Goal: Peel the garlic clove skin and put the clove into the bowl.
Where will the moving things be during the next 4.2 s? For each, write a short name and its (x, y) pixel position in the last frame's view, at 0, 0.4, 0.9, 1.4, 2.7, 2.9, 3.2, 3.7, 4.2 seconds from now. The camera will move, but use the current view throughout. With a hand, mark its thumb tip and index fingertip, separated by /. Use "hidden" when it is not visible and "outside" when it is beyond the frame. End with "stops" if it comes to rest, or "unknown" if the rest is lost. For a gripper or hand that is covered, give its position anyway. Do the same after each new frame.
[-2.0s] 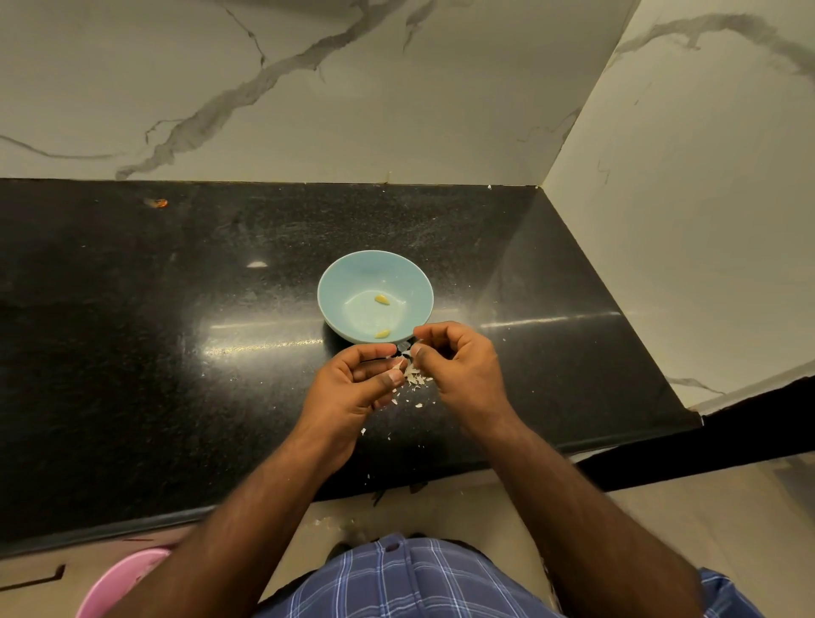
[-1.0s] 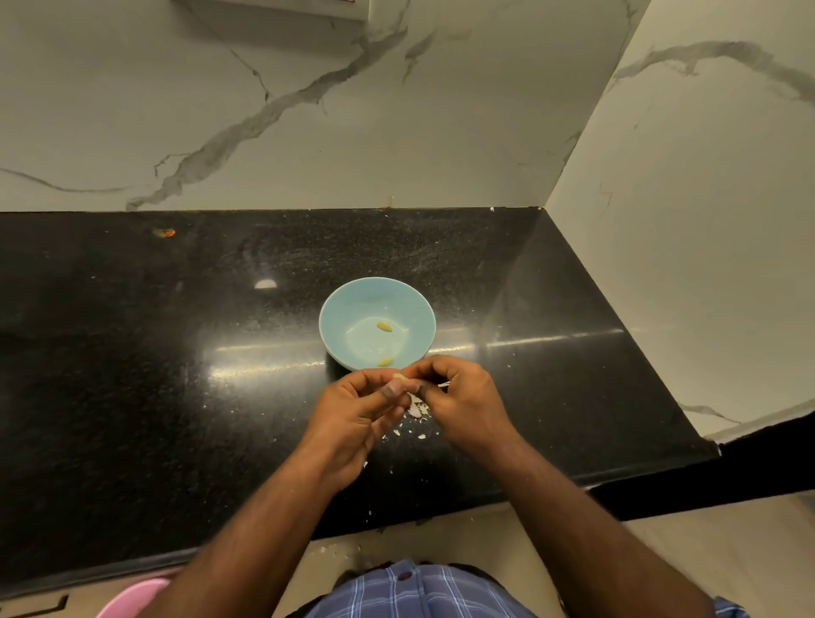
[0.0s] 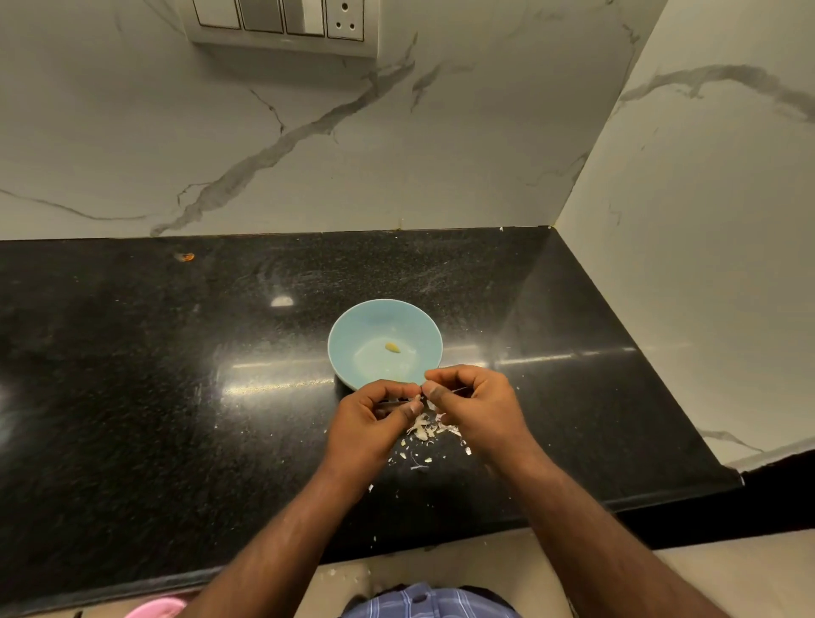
small garlic clove: (422, 396) (417, 406) (412, 414) (413, 413) (403, 410) (402, 411) (405, 412) (408, 415) (409, 408)
left hand: (421, 405)/(421, 394) (418, 415)/(416, 401) (409, 421)/(416, 413) (411, 419)/(413, 404) (397, 409)/(401, 398) (403, 416)/(403, 405) (409, 416)/(405, 406) (411, 420)/(409, 407) (414, 416)/(413, 403)
right hand: (423, 389)/(425, 383) (421, 405)/(423, 391) (418, 412)/(418, 387) (421, 413)/(419, 388) (450, 413)/(430, 411) (432, 407)/(422, 392) (411, 416)/(409, 414) (411, 415)/(413, 425) (408, 402)/(412, 394)

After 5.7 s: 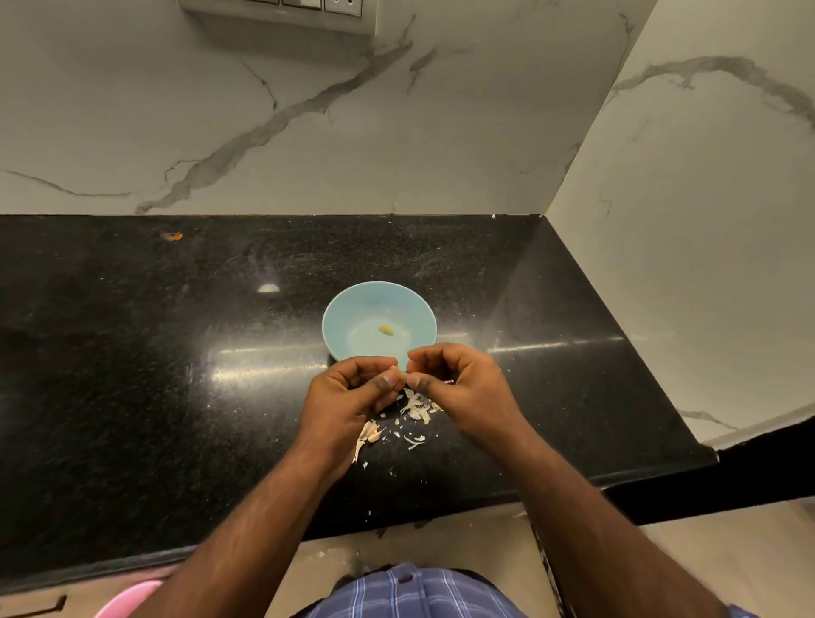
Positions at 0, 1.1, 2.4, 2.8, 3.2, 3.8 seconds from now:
small garlic clove: (400, 376) (396, 376) (400, 393) (406, 397) (416, 404) (413, 405)
left hand: (394, 375)/(396, 363) (389, 375)/(391, 364) (396, 395)/(398, 389) (400, 397)/(405, 396) (399, 410)/(416, 400) (404, 395)/(416, 383)
right hand: (412, 379)/(411, 359) (418, 379)/(409, 346) (419, 391)/(416, 375) (407, 400)/(404, 381) (428, 397)/(423, 384) (421, 411)/(424, 401)

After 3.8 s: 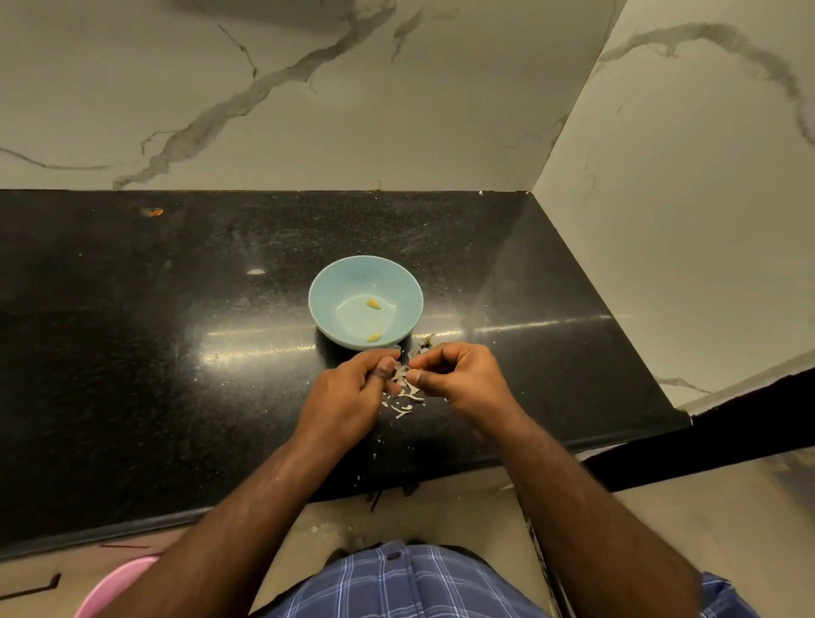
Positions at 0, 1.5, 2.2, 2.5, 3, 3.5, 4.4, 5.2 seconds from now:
small garlic clove: (399, 368) (410, 367) (385, 305) (374, 295) stops
plump garlic clove: hidden hidden (338, 419) (338, 419) (335, 424) (341, 411) (382, 372) (392, 374)
left hand: (390, 363)/(402, 351) (400, 370)/(406, 379) (333, 372)/(349, 360) (318, 375)/(328, 362) (316, 377)/(324, 364) (312, 376)/(320, 364) (376, 382)/(377, 371) (388, 375)/(390, 378)
right hand: (407, 378)/(410, 368) (420, 352)/(408, 345) (393, 305)/(392, 300) (395, 336)/(390, 341) (320, 430)/(341, 412) (342, 405)/(347, 408) (392, 374)/(385, 371) (403, 371)/(405, 377)

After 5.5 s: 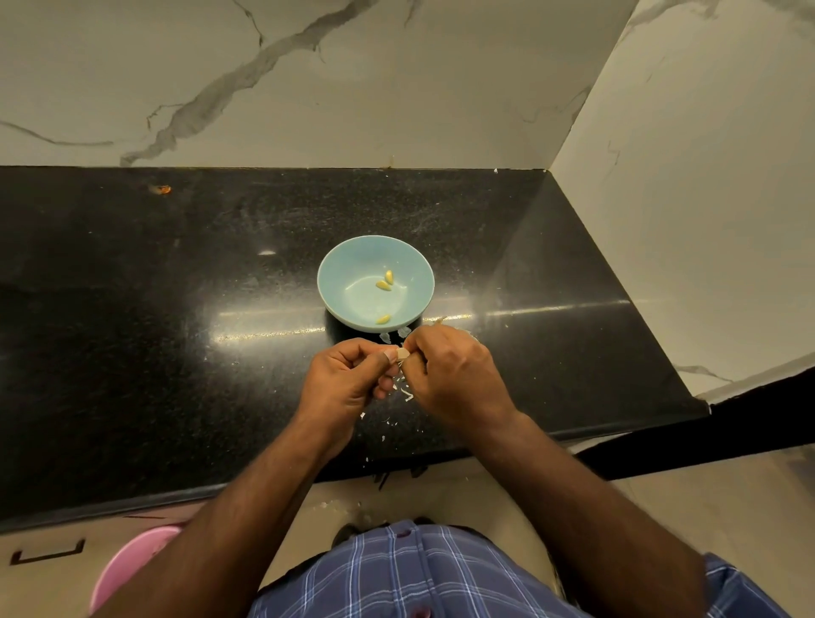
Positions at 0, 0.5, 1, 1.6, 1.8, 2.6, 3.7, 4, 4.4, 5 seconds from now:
left hand: (393, 351)/(398, 357) (382, 347)/(394, 344) (386, 351)/(397, 348) (395, 345)/(409, 359) (396, 339)/(405, 365) (392, 338)/(390, 341) stops
right hand: (414, 347)/(412, 354) (409, 342)/(403, 332) (408, 344)/(396, 329) (406, 351)/(395, 334) (402, 350)/(393, 337) (391, 355)/(389, 336) (388, 357)/(391, 339) (388, 356)/(387, 339) (391, 351)/(393, 343) (396, 352)/(396, 341)

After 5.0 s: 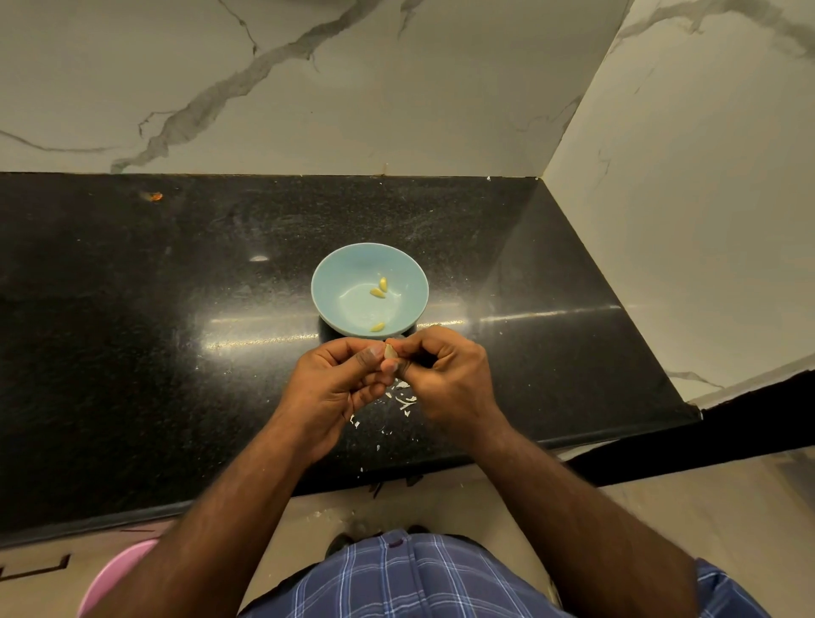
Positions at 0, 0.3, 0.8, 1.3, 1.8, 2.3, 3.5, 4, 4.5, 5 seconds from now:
plump garlic clove: (388, 352) (389, 349) (396, 353) (395, 356) (384, 339) (388, 341) (394, 358) (396, 364) (402, 368) (419, 347)
left hand: (380, 350)/(389, 352) (382, 350)/(388, 344) (390, 359)/(392, 343) (395, 366)/(390, 345) (381, 349)/(381, 326) (382, 351)/(383, 330) (391, 362)/(391, 351) (396, 370)/(393, 354) (404, 374)/(402, 357) (422, 354)/(418, 340)
right hand: (391, 362)/(391, 350) (388, 356)/(384, 338) (397, 348)/(395, 340) (401, 354)/(401, 333) (410, 355)/(406, 340) (408, 344)/(403, 333) (395, 351)/(401, 343) (405, 363)/(402, 344) (409, 362)/(407, 339) (443, 347)/(435, 341)

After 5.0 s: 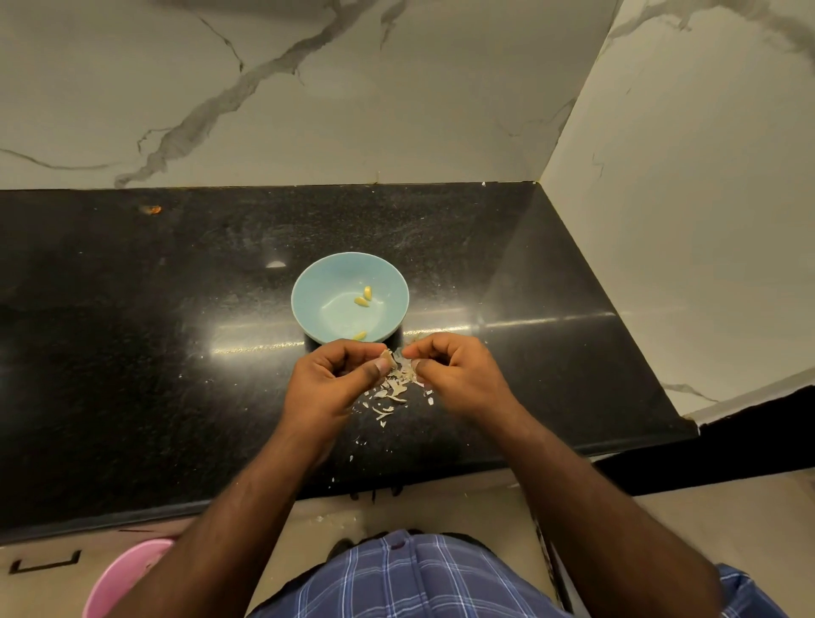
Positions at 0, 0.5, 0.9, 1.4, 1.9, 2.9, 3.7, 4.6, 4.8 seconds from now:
plump garlic clove: (386, 358) (407, 366) (414, 369) (387, 349) (377, 344) (380, 355) (379, 358) stops
left hand: (388, 366)/(385, 352) (409, 371)/(406, 358) (410, 376)/(410, 361) (383, 352)/(385, 343) (375, 347)/(380, 339) (371, 355)/(375, 346) (377, 363)/(378, 355) stops
right hand: (414, 358)/(403, 352) (412, 361)/(411, 344) (419, 366)/(414, 349) (396, 355)/(393, 346) (384, 349)/(383, 359) (389, 360)/(382, 367) (385, 355)/(384, 333) (390, 355)/(385, 340) (389, 360)/(383, 341)

